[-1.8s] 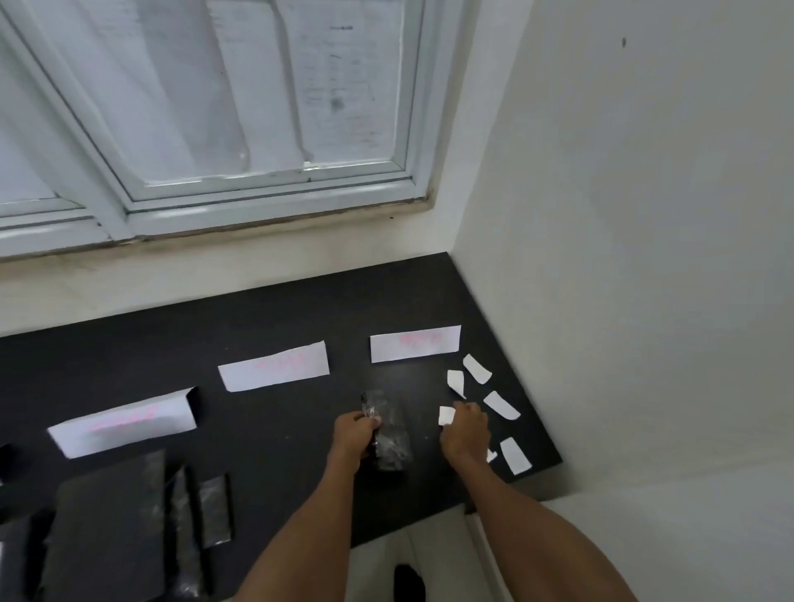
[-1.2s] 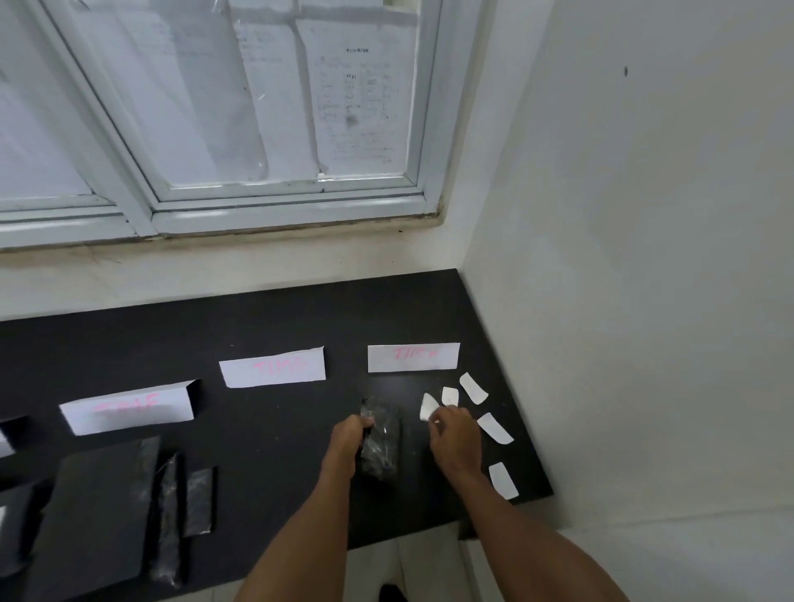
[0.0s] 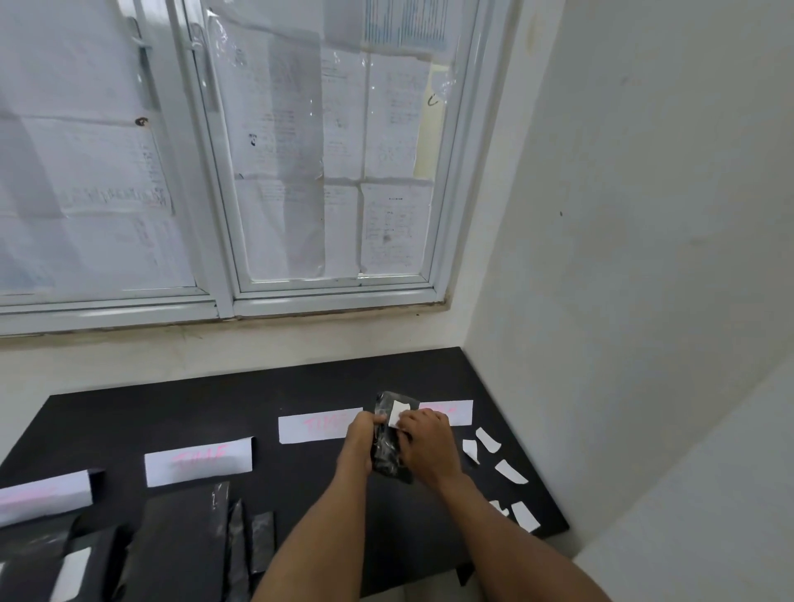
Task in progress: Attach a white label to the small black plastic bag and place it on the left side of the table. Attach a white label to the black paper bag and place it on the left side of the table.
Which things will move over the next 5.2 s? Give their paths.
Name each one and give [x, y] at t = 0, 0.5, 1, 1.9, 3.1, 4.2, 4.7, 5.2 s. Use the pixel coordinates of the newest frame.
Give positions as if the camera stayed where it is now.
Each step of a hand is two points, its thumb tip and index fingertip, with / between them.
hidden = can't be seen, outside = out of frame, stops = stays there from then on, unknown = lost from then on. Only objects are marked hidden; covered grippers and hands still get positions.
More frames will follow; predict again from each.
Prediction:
small black plastic bag: [391, 434] [378, 420] [366, 421] [199, 493] outside stops
large flat black paper bag: [181, 546] [181, 546] [181, 546] [181, 546] [166, 549] [373, 474] [450, 467] [437, 455]
white label: [398, 413] [383, 404] [370, 403] [202, 476] outside stops
white label: [499, 508] [499, 508] [499, 508] [499, 508] [499, 508] [499, 508] [494, 510] [465, 433]
left hand: [385, 424]/[397, 427] [380, 408]/[384, 408] [368, 425]/[370, 397] [193, 478]/[197, 478] [90, 538]/[99, 537] [354, 463]/[355, 458] [434, 456]/[436, 452] [420, 436]/[419, 440]
right hand: [404, 431]/[400, 438] [385, 438]/[373, 415] [383, 411]/[378, 391] [216, 494]/[226, 459] [158, 522]/[186, 496] [413, 470]/[414, 468] [502, 495]/[517, 503] [471, 428]/[480, 430]

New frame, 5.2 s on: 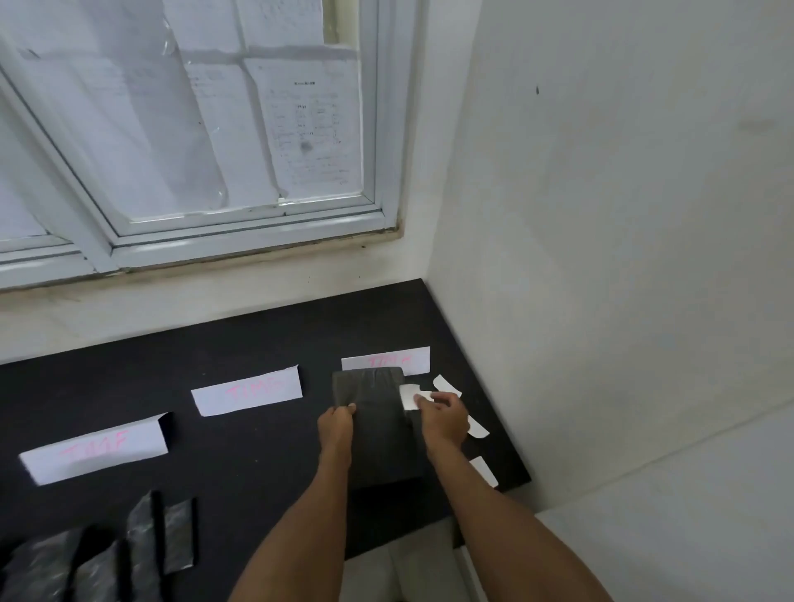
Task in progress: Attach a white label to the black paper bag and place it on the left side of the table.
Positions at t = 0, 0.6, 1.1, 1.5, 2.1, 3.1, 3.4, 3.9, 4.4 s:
large flat black paper bag: [377, 426] [343, 415] [326, 414] [318, 415] [257, 417] outside outside outside outside
white label: [412, 396] [352, 398] [341, 395] [327, 397] [266, 390] outside outside outside outside
left hand: [355, 408]/[352, 413] [327, 392]/[323, 397] [337, 387]/[317, 389] [315, 379]/[298, 391] [259, 403]/[231, 379] outside outside outside outside
right hand: [414, 396]/[425, 397] [357, 399]/[372, 398] [340, 394]/[360, 393] [322, 427]/[346, 360] [253, 417]/[258, 379] outside outside outside [26, 563]/[38, 545]

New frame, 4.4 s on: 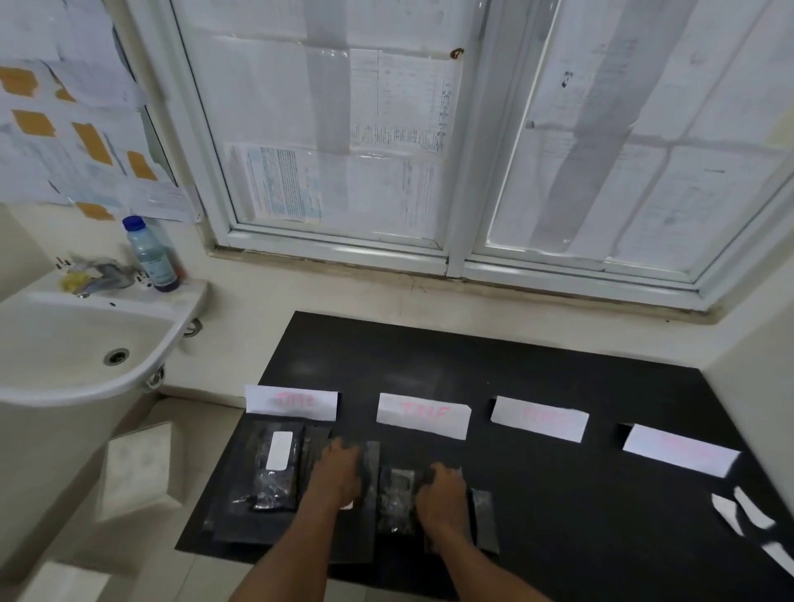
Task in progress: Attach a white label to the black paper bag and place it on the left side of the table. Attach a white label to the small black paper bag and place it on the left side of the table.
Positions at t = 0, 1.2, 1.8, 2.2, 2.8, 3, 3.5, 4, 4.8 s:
small boxy black bag: [444, 489] [454, 521] [627, 512] [750, 561] [760, 548] [743, 518] [688, 470] [647, 447] [518, 451]
white label: [347, 501] [345, 485] stops
white label: outside outside outside outside outside [785, 516] [701, 467] [657, 443] [524, 448]
left hand: [358, 476]/[360, 445] [455, 548]/[459, 475] [653, 542]/[649, 474] [777, 568]/[747, 540] [782, 548]/[780, 528] [770, 514]/[767, 503] [723, 462]/[706, 459] [650, 433]/[651, 433] [527, 487]/[534, 434]
right hand: [432, 489]/[428, 476] [475, 545]/[479, 539] [640, 535]/[640, 532] outside outside outside [738, 484]/[755, 480] [676, 463]/[703, 451] [535, 472]/[526, 421]

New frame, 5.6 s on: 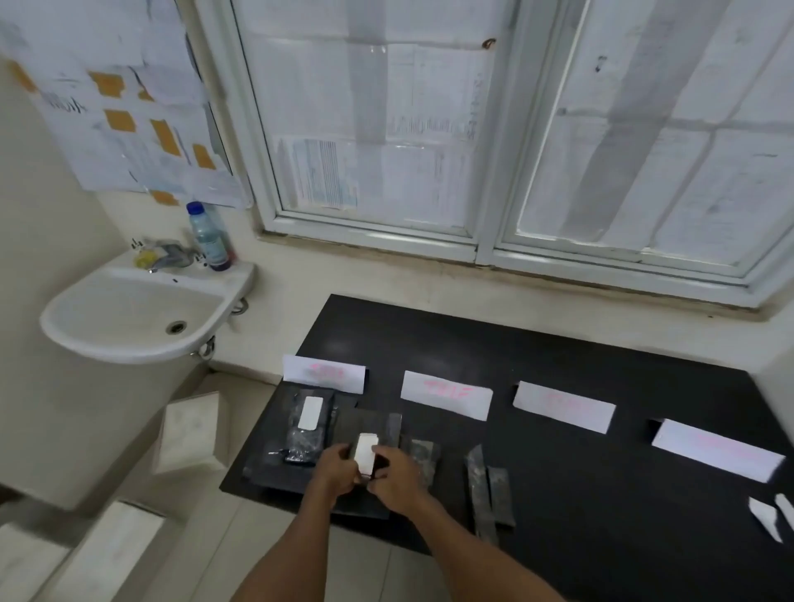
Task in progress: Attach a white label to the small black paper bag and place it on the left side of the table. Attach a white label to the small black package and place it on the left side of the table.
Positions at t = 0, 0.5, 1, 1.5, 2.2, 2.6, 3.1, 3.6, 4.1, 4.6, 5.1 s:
small flat black package: [500, 495] [500, 495] [500, 495] [498, 500] [634, 475] [757, 478] [766, 490] [736, 451] [629, 428] [563, 424] [501, 419]
white label: outside outside outside outside outside outside outside [761, 444] [630, 419] [560, 416] [500, 415]
left hand: [357, 480]/[356, 461] [362, 450]/[350, 438] [473, 475]/[482, 472] [485, 489]/[498, 492] [641, 478]/[654, 472] [770, 487]/[782, 484] [782, 491]/outside [757, 459]/[770, 447] [650, 425]/[650, 425] [568, 406]/[563, 415] [511, 394]/[498, 414]
right hand: [368, 486]/[374, 450] [408, 472]/[397, 450] [506, 487]/[511, 495] [509, 507]/[509, 503] [667, 506]/[654, 499] outside outside outside [668, 448]/[680, 446] [569, 450]/[583, 427] [510, 441]/[515, 422]

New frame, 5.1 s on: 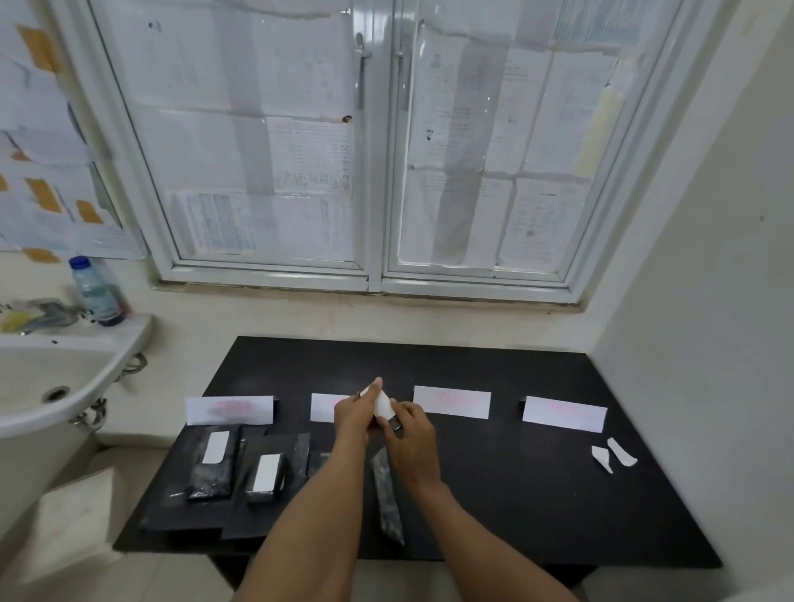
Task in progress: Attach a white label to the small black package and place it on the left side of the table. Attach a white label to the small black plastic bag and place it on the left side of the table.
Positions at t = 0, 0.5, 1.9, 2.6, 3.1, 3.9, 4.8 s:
small flat black package: [383, 407] [302, 446] [267, 466] stops
long narrow black plastic bag: [387, 496] [387, 496] [385, 492] [433, 474] [573, 452] [592, 435] [518, 387]
white label: [382, 403] [300, 439] [268, 460] stops
white label: [622, 452] [622, 452] [622, 452] [622, 452] [622, 452] [620, 451] [523, 371]
left hand: [383, 380]/[376, 400] [292, 453]/[299, 447] [374, 468]/[374, 473] [434, 475]/[432, 467] [576, 449]/[589, 446] [598, 427]/[601, 425] [521, 384]/[524, 374]
right hand: [382, 415]/[388, 401] [306, 458]/[305, 447] [391, 486]/[389, 488] [446, 473]/[434, 469] [607, 458]/[597, 454] [643, 454]/[647, 452] [539, 378]/[547, 377]

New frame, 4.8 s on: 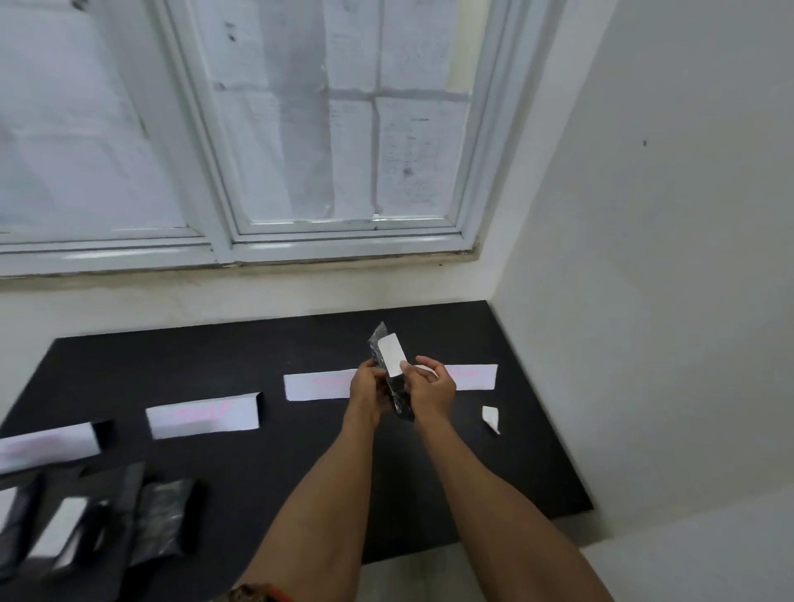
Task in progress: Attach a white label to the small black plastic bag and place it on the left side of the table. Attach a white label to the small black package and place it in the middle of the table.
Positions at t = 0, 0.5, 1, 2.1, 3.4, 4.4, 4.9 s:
long narrow black plastic bag: [391, 370] [273, 390] [191, 411] [117, 463] hidden hidden hidden
shiny black wrapped package: [161, 519] [161, 519] [161, 519] hidden [163, 517] [449, 431] [473, 392]
white label: [392, 354] [283, 377] [207, 397] [133, 445] hidden hidden hidden
left hand: [385, 375]/[389, 360] [269, 387]/[287, 386] [178, 384]/[206, 402] [95, 444]/[132, 451] [18, 506]/[8, 510] [439, 423]/[445, 429] [466, 385]/[468, 390]
right hand: [404, 366]/[415, 361] [287, 393]/[306, 384] [199, 418]/[228, 391] [98, 488]/[127, 465] [128, 538]/[181, 515] [448, 432]/[458, 430] [508, 437]/[498, 417]

